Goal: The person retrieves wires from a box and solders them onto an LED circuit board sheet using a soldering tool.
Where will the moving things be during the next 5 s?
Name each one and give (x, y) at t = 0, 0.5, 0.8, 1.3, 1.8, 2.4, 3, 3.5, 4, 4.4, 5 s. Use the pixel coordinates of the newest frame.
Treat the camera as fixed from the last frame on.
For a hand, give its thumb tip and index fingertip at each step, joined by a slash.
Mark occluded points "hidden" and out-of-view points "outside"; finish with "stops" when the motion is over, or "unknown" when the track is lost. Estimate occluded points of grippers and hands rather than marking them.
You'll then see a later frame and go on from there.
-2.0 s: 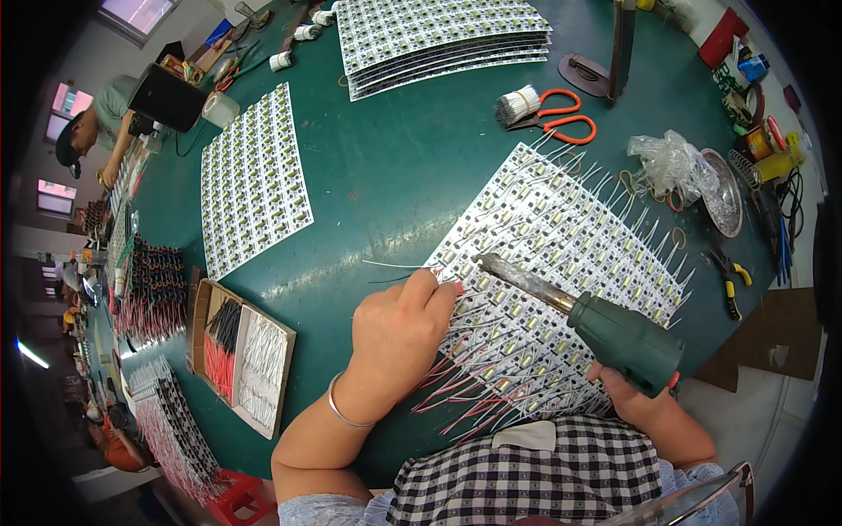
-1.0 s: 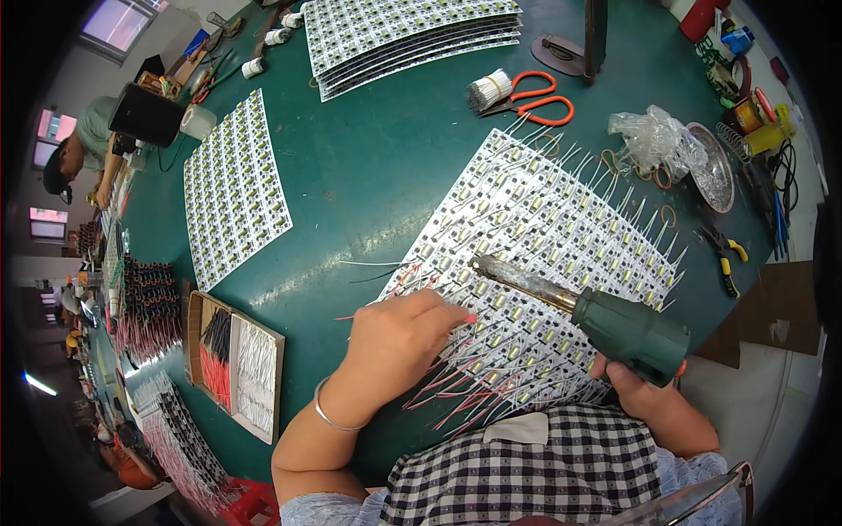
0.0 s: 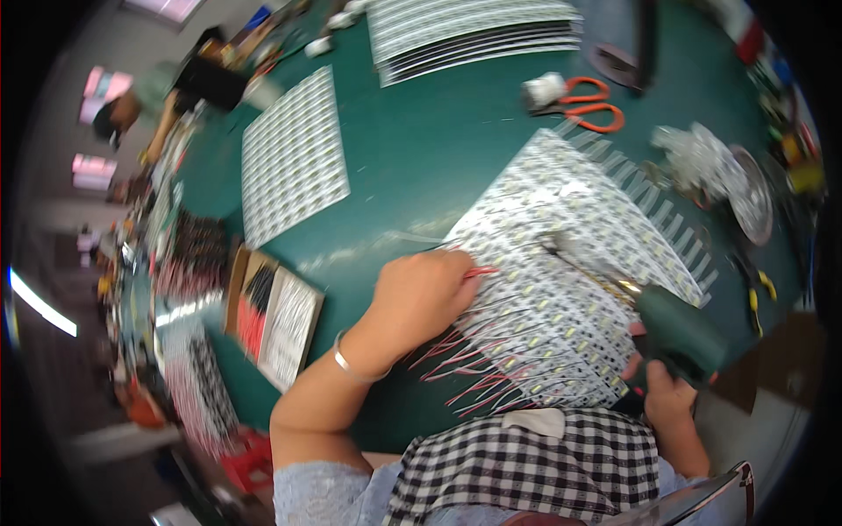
green soldering gun: (658, 312) (663, 285) (669, 289) (681, 289) (688, 271) (686, 280) (689, 283) (686, 275) (690, 263) (685, 244) (626, 273)
bunch of red wires: (476, 272) (417, 268) (458, 288) (326, 292) (265, 323) (319, 299) (331, 307) (367, 295) (411, 280) (558, 312) (545, 348)
left hand: (468, 277)/(456, 273) (427, 282)/(425, 273) (459, 303)/(454, 289) (329, 297)/(324, 290) (274, 327)/(268, 330) (329, 300)/(335, 296) (339, 306)/(342, 298) (352, 301)/(359, 289) (404, 297)/(425, 268) (556, 326)/(566, 319) (550, 345)/(562, 341)
right hand: (648, 364)/(654, 315) (660, 332)/(659, 295) (666, 336)/(661, 299) (675, 332)/(667, 299) (680, 312)/(675, 282) (680, 319)/(671, 292) (678, 327)/(671, 295) (679, 320)/(669, 290) (681, 308)/(670, 287) (691, 305)/(671, 271) (622, 343)/(607, 285)

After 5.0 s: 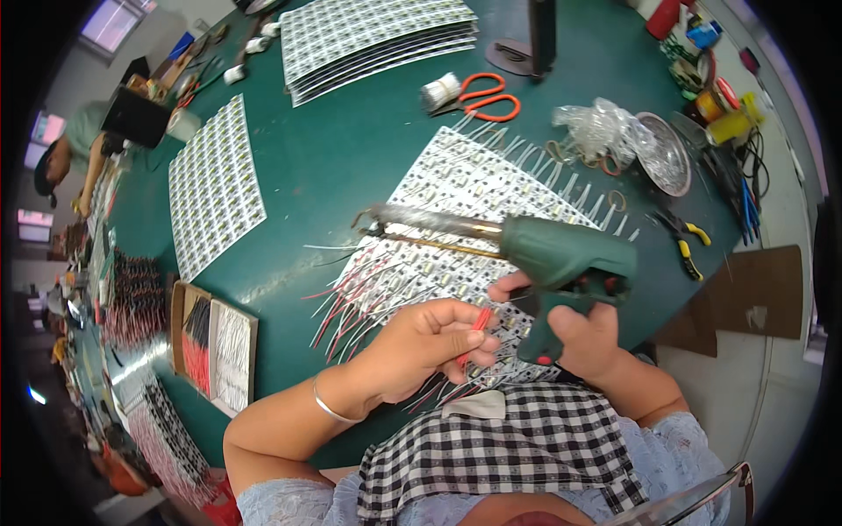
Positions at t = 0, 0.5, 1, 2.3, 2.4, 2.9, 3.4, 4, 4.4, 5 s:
green soldering gun: (537, 247) (537, 257) (511, 271) (550, 307) (547, 310) (533, 316) (571, 306) (560, 330) (540, 328) (563, 330)
bunch of red wires: (475, 334) (482, 324) (472, 339) (415, 278) (414, 278) hidden hidden hidden hidden hidden
left hand: (478, 330)/(491, 325) (483, 328)/(492, 330) (486, 319)/(495, 323) (395, 291)/(406, 279) (396, 292)/(407, 278) (398, 291)/(406, 278) (400, 290)/(409, 278) (412, 300)/(421, 288) stops
right hand: (546, 312)/(521, 261) (550, 317)/(525, 262) (525, 330)/(514, 297) (557, 354)/(542, 316) (548, 357)/(543, 322) (538, 363)/(533, 339) (563, 351)/(553, 328) (556, 373)/(552, 340) (546, 366)/(544, 335) (562, 359)/(553, 329)

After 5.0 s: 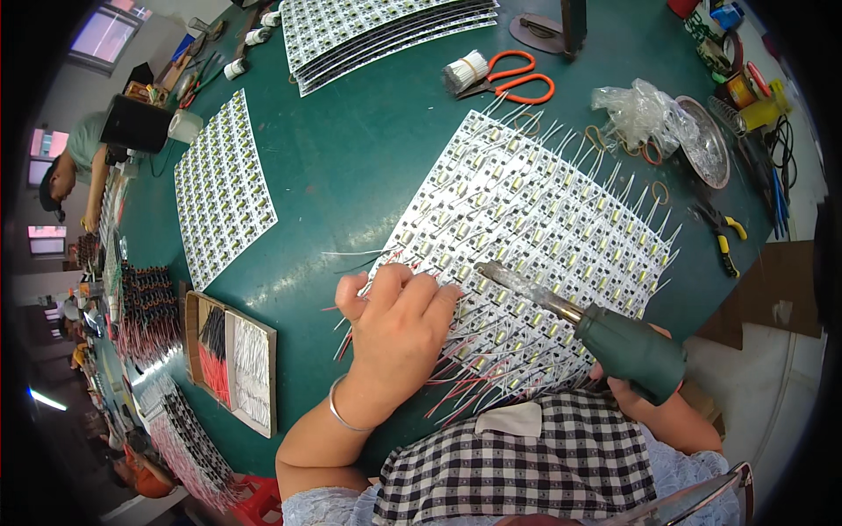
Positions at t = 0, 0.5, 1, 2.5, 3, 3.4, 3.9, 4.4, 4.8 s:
green soldering gun: (605, 335) (600, 345) (585, 353) (594, 367) (640, 374) (620, 378) (601, 381) (634, 386) (629, 393)
left hand: (441, 306)/(448, 292) (453, 312)/(467, 306) (454, 313)/(466, 300) (471, 322)/(486, 314) (468, 324)/(488, 319) (490, 336)/(502, 324) (491, 333)/(502, 324) (489, 333)/(502, 325) (504, 347)/(518, 334)
right hand: (604, 368)/(595, 335) (605, 380)/(596, 355) (588, 387)/(590, 360) (597, 401)/(597, 376) (626, 412)/(617, 388) (607, 411)/(610, 382) (593, 415)/(611, 375) (621, 413)/(619, 387) (625, 420)/(628, 393)

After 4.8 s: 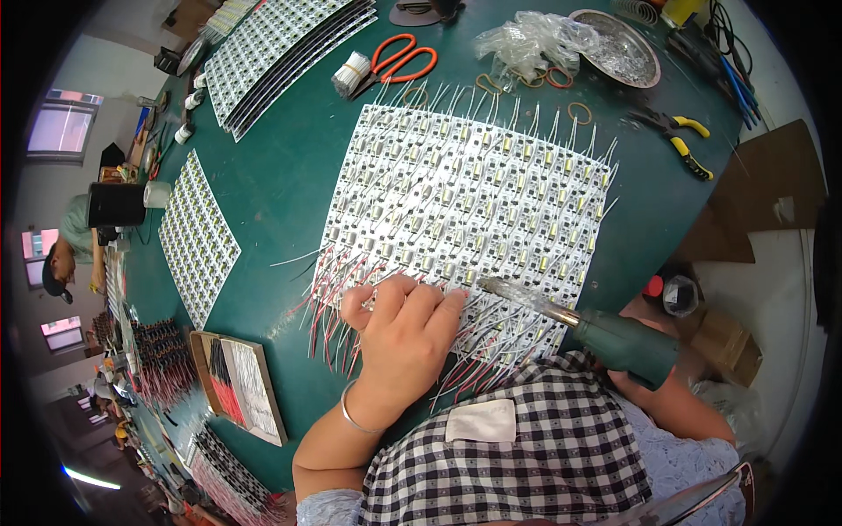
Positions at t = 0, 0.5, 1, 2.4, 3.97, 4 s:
green soldering gun: (603, 335) (590, 335) (585, 337) (586, 331) (601, 338) (602, 338)
left hand: (446, 313)/(456, 297) (447, 310)/(455, 297) (446, 311)/(461, 297) (453, 318)/(463, 305) (470, 318)/(483, 307) (470, 317)/(483, 308)
right hand: (606, 366)/(602, 335) (593, 370)/(581, 329) (585, 365)/(575, 332) (589, 369)/(604, 318) (602, 372)/(600, 343) (601, 371)/(599, 342)

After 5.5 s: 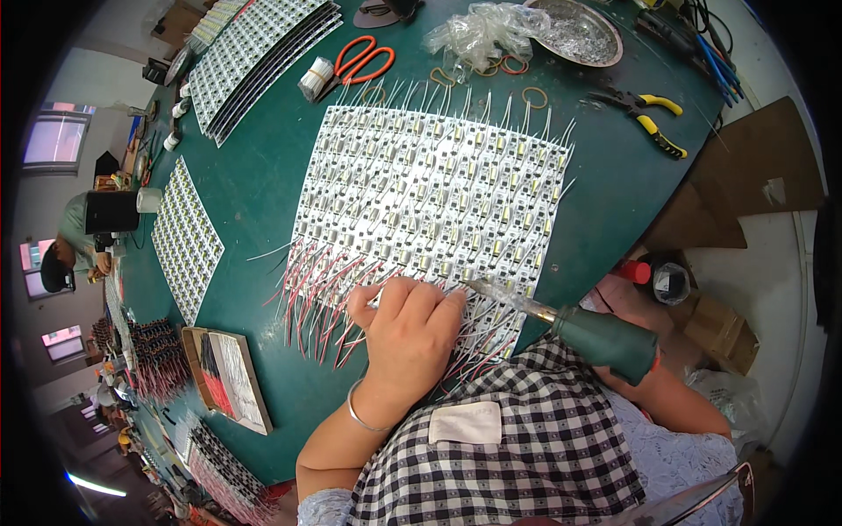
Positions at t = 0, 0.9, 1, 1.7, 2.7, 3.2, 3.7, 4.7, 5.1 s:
green soldering gun: (583, 333) (609, 337) (605, 337) (590, 348) (636, 231) (620, 233) (615, 232) (595, 240) (589, 230)
single red wire: hidden hidden hidden hidden hidden (229, 400) (271, 391) (222, 381) (218, 386)
left hand: (445, 312)/(460, 299) (462, 316)/(472, 303) (465, 315)/(476, 304) (464, 316)/(472, 309) (214, 402)/(210, 395) (228, 401)/(223, 395) (252, 389)/(245, 381) (230, 364)/(231, 364) (227, 370)/(226, 370)
right hand: (584, 367)/(583, 339) (607, 372)/(600, 343) (606, 372)/(603, 345) (589, 378)/(590, 347) (635, 286)/(615, 241) (618, 288)/(609, 236) (616, 288)/(605, 236) (600, 288)/(585, 233) (597, 278)/(582, 227)

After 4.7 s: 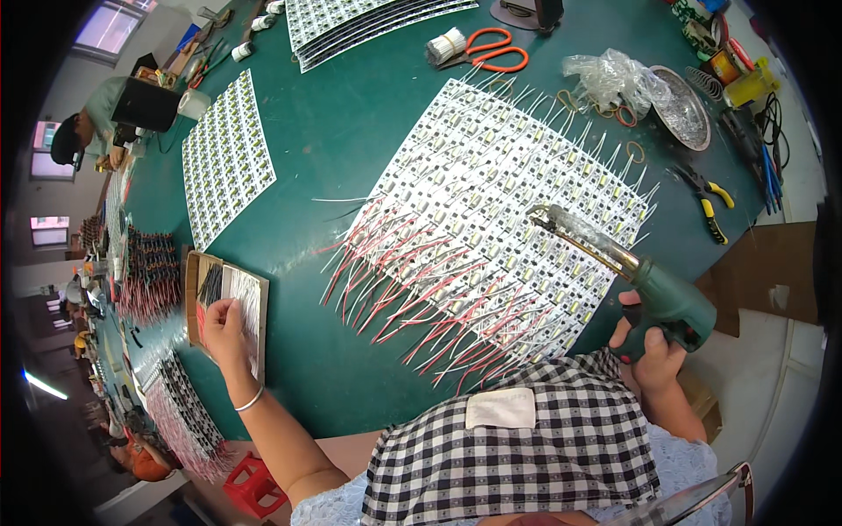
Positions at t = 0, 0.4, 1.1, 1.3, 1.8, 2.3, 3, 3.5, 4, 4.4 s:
green soldering gun: (657, 289) (653, 280) (633, 319) (625, 322) (617, 336) (605, 334) (610, 335) (607, 333) (602, 331) (627, 324)
single red wire: (218, 320) (213, 323) (458, 276) (476, 274) (496, 288) (493, 286) (489, 284) stops
left hand: (233, 303)/(234, 304) (229, 309)/(227, 308) (443, 287)/(453, 278) (464, 290)/(471, 281) (482, 298)/(490, 291) (480, 297)/(486, 291) (477, 295)/(482, 288) stops
right hand: (653, 330)/(647, 281) (652, 321)/(643, 275) (620, 355)/(614, 329) (613, 359)/(608, 341) (615, 367)/(608, 344) (597, 367)/(599, 334) (598, 374)/(607, 331) (598, 371)/(601, 346) (597, 369)/(603, 338) (616, 357)/(608, 342)

